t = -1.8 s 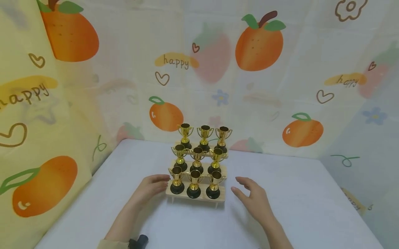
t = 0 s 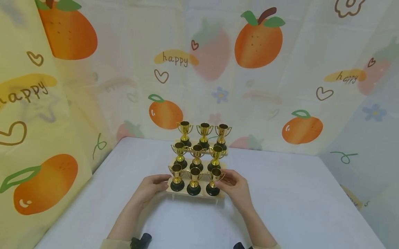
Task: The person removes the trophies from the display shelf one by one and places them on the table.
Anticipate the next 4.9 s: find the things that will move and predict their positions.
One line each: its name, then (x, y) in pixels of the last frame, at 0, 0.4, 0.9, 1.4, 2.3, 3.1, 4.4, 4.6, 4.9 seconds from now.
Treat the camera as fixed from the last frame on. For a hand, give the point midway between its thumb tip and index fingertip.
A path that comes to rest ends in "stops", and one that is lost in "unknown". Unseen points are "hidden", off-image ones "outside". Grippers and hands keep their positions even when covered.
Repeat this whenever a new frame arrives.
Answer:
small gold trophy with black base: (214, 182) (214, 182) (214, 182) (214, 182) (221, 182) (243, 175) (245, 169) (243, 169) (242, 169)
right hand: (213, 177) (212, 176) (212, 176) (211, 176) (219, 176) (240, 169) (243, 162) (241, 162) (239, 163)

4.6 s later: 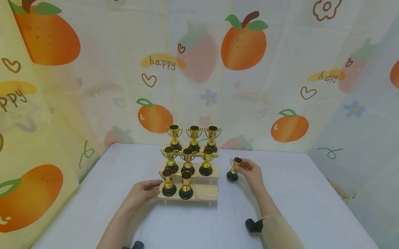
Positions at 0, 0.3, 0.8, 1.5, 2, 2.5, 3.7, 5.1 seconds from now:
right hand: (232, 163) (230, 163) (228, 165) (230, 165) (237, 160) (237, 155) (197, 182) (183, 178)

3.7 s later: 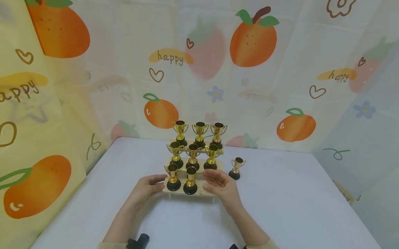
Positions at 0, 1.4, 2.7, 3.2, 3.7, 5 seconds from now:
small gold trophy with black base: (191, 181) (190, 181) (195, 180) (202, 180) (215, 178) (242, 176)
right hand: (201, 178) (187, 174) (193, 172) (200, 172) (214, 170) (241, 168)

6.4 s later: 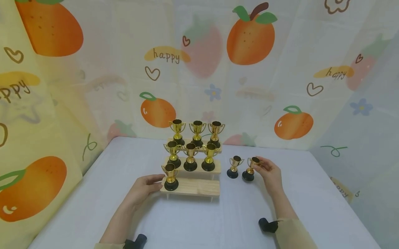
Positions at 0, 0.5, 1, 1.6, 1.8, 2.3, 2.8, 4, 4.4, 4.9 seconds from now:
right hand: (250, 161) (250, 161) (250, 162) (249, 162) (249, 163) (249, 163) (250, 163) (257, 151) (241, 153) (212, 165)

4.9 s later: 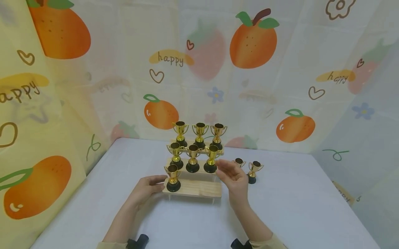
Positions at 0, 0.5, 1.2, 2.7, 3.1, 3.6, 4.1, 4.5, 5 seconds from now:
small gold trophy with black base: (173, 178) (173, 178) (173, 178) (173, 179) (175, 179) (184, 178) (193, 181) (202, 181) (212, 183)
right hand: (214, 166) (187, 173) (176, 171) (169, 170) (172, 170) (181, 169) (191, 172) (200, 172) (210, 174)

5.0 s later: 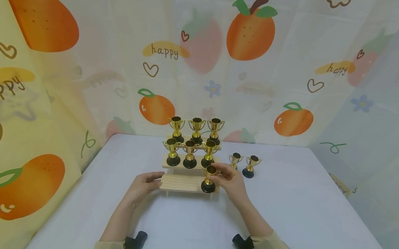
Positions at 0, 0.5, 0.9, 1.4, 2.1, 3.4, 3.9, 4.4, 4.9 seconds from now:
small gold trophy with black base: (209, 179) (223, 179) (241, 174) (257, 172) (267, 172) stops
right hand: (207, 171) (221, 170) (241, 166) (258, 163) (267, 164) stops

